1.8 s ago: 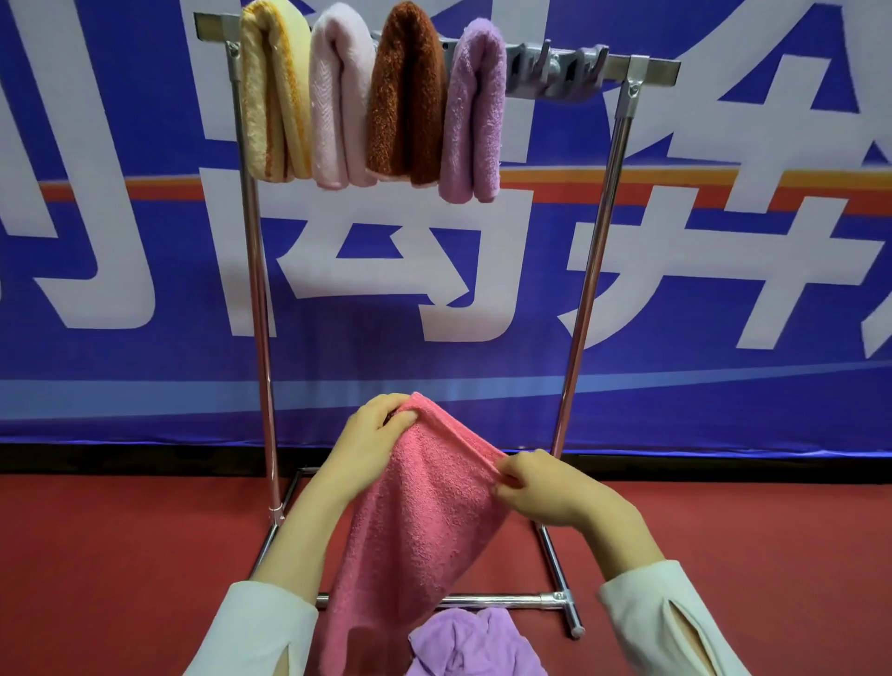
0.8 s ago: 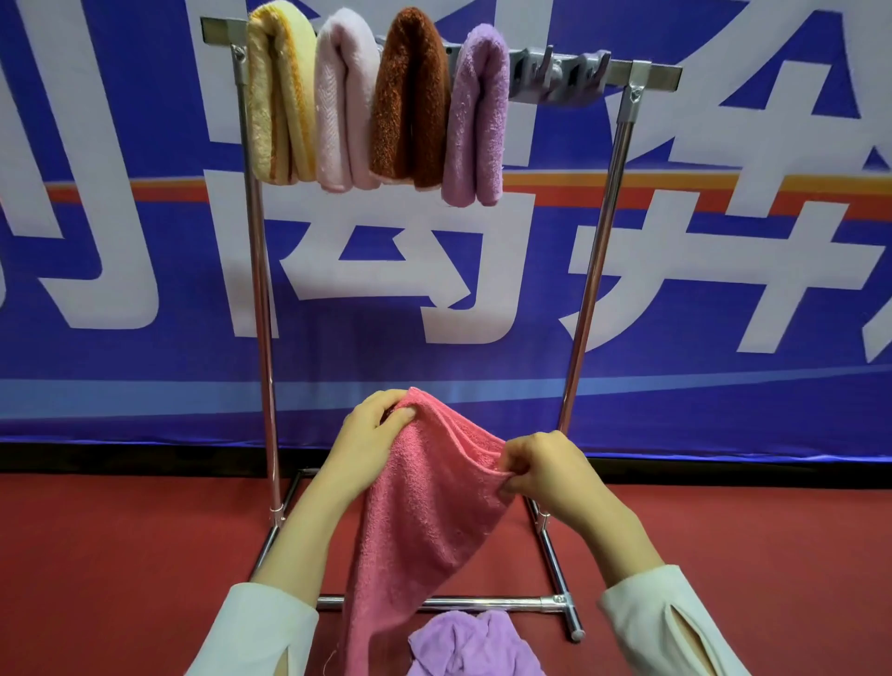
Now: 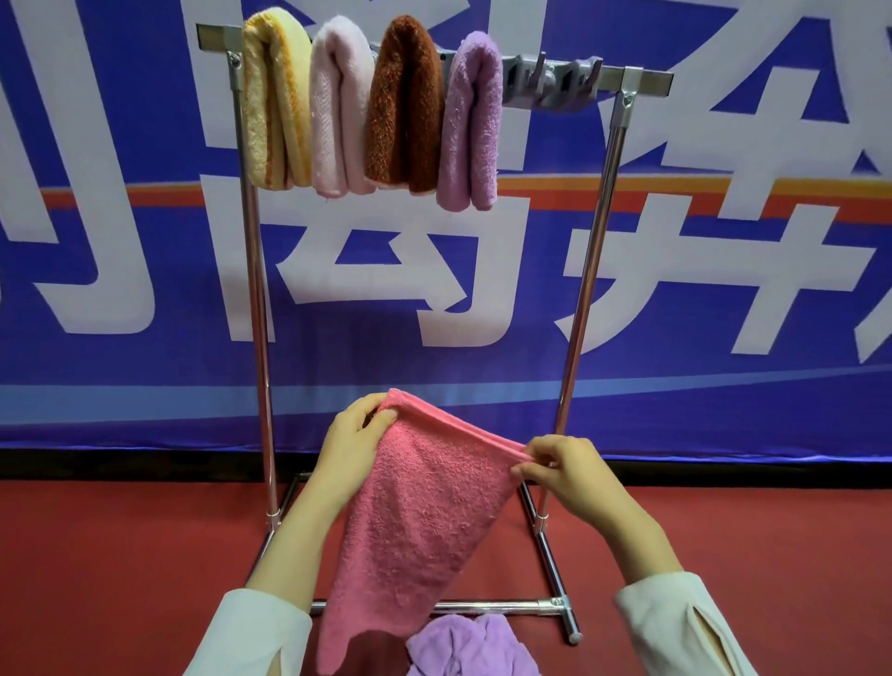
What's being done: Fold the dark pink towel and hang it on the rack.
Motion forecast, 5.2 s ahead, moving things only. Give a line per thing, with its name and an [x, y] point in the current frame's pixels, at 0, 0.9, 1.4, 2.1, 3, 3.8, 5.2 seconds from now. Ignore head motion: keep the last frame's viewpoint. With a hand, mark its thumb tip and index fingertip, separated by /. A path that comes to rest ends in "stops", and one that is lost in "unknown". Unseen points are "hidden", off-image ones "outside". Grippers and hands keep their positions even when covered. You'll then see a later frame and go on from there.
dark pink towel: [418, 510] [408, 474] [446, 512] [447, 483] [422, 516] [466, 528] [466, 520]
left hand: [394, 404]/[406, 393] [409, 404]/[419, 401] [431, 422]/[470, 418] [407, 408]/[397, 377] [453, 437]/[454, 403] [473, 422]/[460, 409] [479, 480]/[474, 424]
right hand: [510, 472]/[525, 479] [538, 406]/[526, 401] [441, 458]/[451, 413] [508, 418]/[498, 399] [448, 452]/[442, 446] [466, 436]/[504, 404] [492, 413]/[476, 395]

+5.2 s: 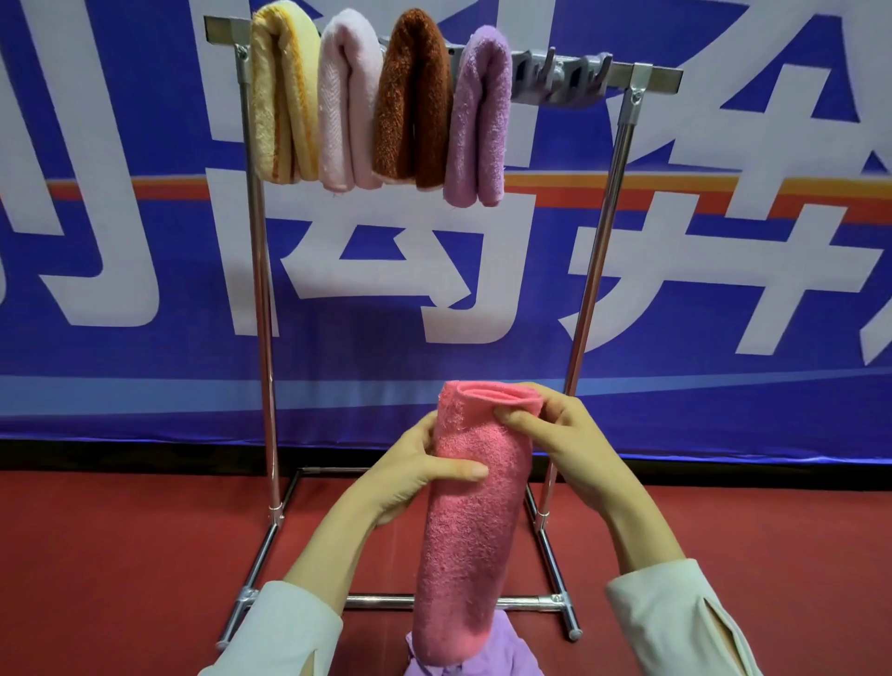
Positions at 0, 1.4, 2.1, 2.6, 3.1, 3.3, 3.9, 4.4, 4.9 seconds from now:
dark pink towel: [471, 516] [452, 504] [454, 509] [452, 504] [449, 496] [452, 492] [446, 486] [454, 486] [457, 487]
left hand: [485, 476]/[479, 420] [481, 429]/[474, 411] [464, 432]/[470, 432] [458, 418]/[456, 427] [468, 442]/[474, 434] [470, 431]/[480, 421] [449, 405]/[444, 390] [467, 431]/[430, 405] [472, 440]/[450, 365]
right hand: [498, 409]/[482, 392] [483, 416]/[456, 443] [473, 434]/[464, 422] [467, 448]/[448, 436] [483, 414]/[468, 404] [493, 409]/[473, 410] [469, 439]/[452, 442] [476, 430]/[473, 401] [466, 458]/[481, 423]

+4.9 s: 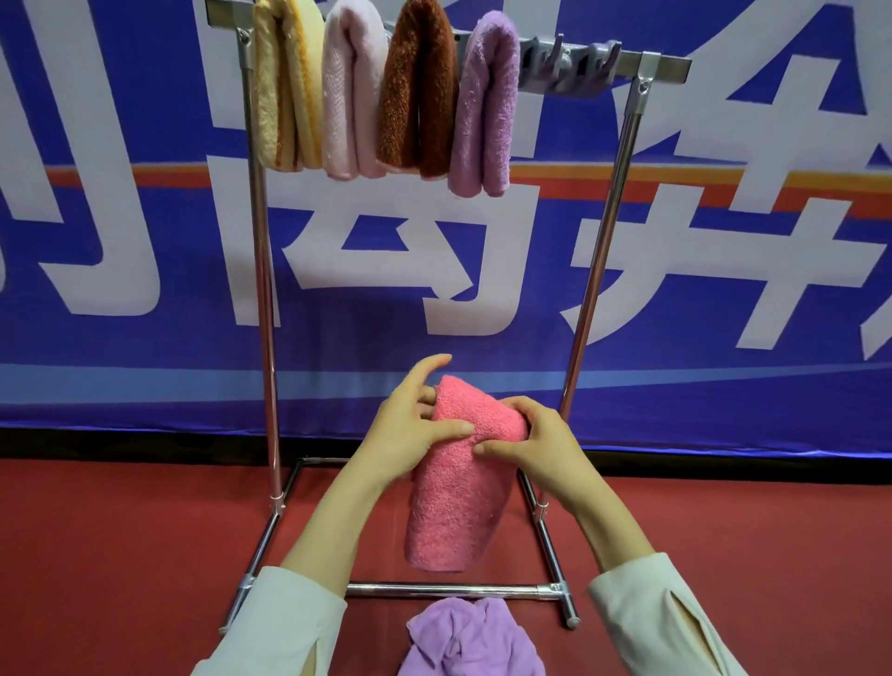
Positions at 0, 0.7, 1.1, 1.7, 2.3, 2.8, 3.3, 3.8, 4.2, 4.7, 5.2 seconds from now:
dark pink towel: [461, 477] [482, 468] [482, 465] [468, 459] [466, 444] [456, 435] [459, 427] [506, 436] [503, 440] [514, 439] [502, 459]
left hand: [477, 430]/[455, 355] [454, 375]/[491, 420] [484, 445]/[485, 442] [430, 394]/[479, 445] [439, 402]/[482, 431] [430, 437]/[460, 442] [463, 449]/[463, 432] [479, 472]/[486, 417] [488, 470]/[498, 427] [496, 480]/[503, 423] [496, 386]/[495, 379]
right hand: [470, 448]/[485, 414] [506, 383]/[496, 381] [498, 398]/[530, 402] [482, 443]/[494, 406] [480, 440]/[495, 374] [466, 445]/[485, 381] [475, 433]/[496, 395] [561, 392]/[556, 364] [524, 389]/[544, 378] [528, 391]/[530, 378] [537, 364]/[513, 382]

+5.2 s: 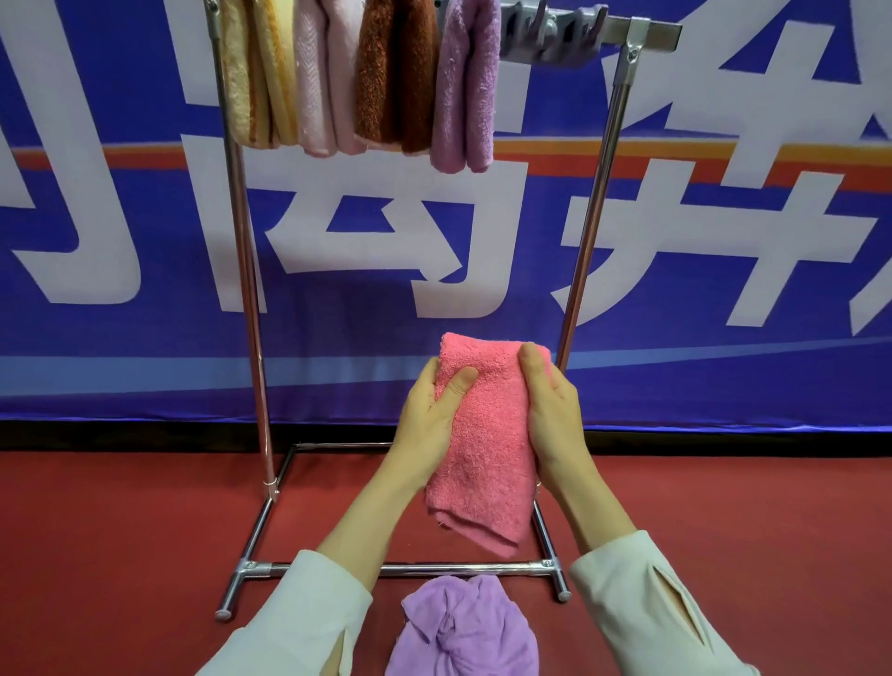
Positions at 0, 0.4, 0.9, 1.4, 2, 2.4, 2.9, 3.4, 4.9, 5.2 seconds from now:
dark pink towel: [486, 439] [471, 432] [475, 444] [468, 439] [462, 451] [460, 463] [447, 459] [484, 479] [545, 106] [554, 61]
left hand: [480, 366]/[480, 359] [468, 370]/[471, 363] [475, 382]/[467, 395] [455, 369]/[484, 391] [460, 379]/[484, 407] [456, 391]/[473, 408] [456, 409]/[467, 393] [476, 435]/[462, 398] [528, 21]/[554, 30] outside
right hand: [522, 343]/[498, 362] [506, 346]/[523, 394] [492, 379]/[471, 380] [474, 419]/[464, 384] [466, 435]/[454, 393] [465, 440]/[453, 402] [531, 381]/[531, 406] [477, 417]/[470, 427] [565, 28]/[548, 28] outside

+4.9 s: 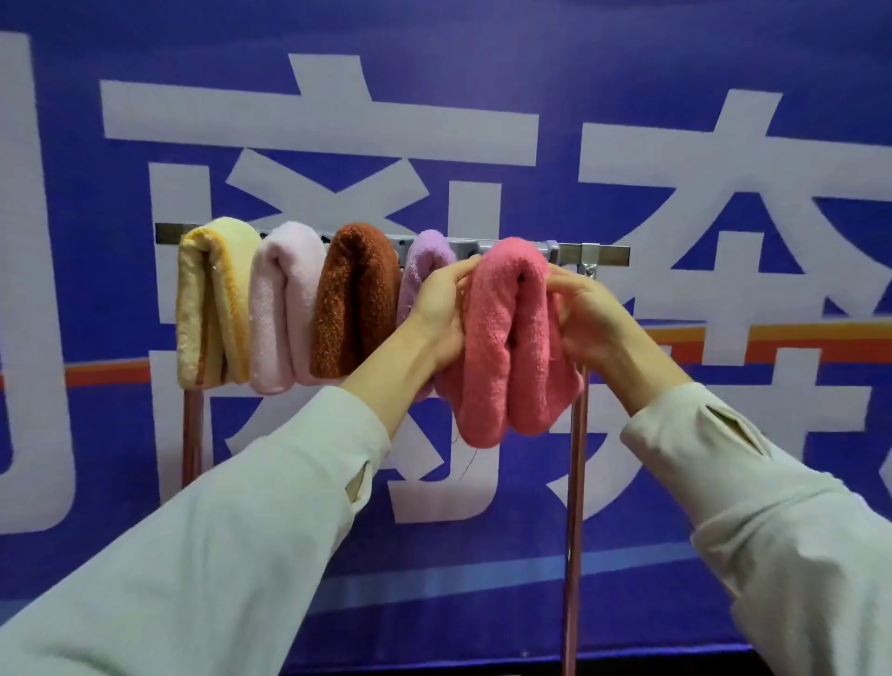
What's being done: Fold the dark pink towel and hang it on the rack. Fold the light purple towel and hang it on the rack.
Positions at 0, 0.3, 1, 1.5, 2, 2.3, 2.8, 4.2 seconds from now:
dark pink towel: [509, 342] [513, 296] [502, 314] [502, 316] [498, 316] stops
left hand: [482, 269]/[507, 281] [500, 235]/[513, 237] [482, 286]/[492, 300] [482, 320]/[481, 304] [490, 377]/[497, 352] [492, 401]/[505, 355] [433, 569]/[440, 512] outside
right hand: [519, 279]/[503, 273] [524, 235]/[522, 251] [500, 275]/[509, 283] [510, 292]/[513, 285] [495, 344]/[488, 332] [499, 376]/[493, 343] [502, 546]/[504, 505] outside

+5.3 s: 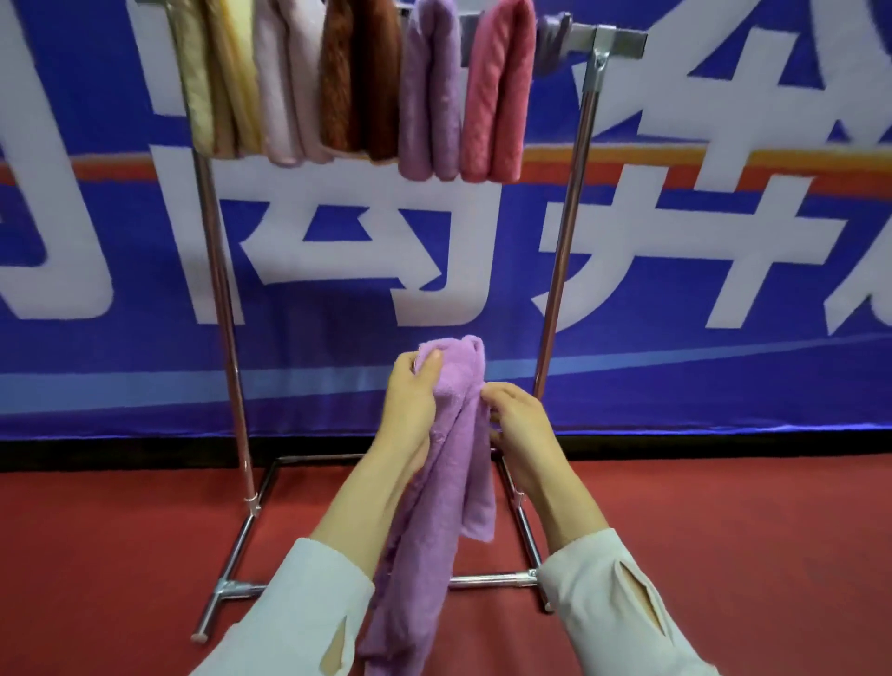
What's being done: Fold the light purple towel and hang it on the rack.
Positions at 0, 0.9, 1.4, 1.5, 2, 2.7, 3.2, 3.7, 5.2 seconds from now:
light purple towel: [439, 488] [394, 510] [446, 514] [452, 511] [425, 498] [429, 508] [448, 513] [439, 517] [475, 495]
left hand: [434, 353]/[445, 355] [437, 398]/[434, 402] [452, 424]/[443, 433] [443, 422]/[432, 442] [459, 389]/[461, 395] [444, 390]/[446, 407] [436, 419]/[423, 443] [463, 385]/[463, 405] [440, 384]/[454, 392]
right hand: [479, 396]/[466, 396] [446, 438]/[470, 438] [513, 383]/[524, 391] [527, 379]/[529, 381] [441, 416]/[449, 413] [452, 390]/[478, 400] [528, 365]/[531, 374] [464, 406]/[478, 409] [516, 390]/[528, 395]

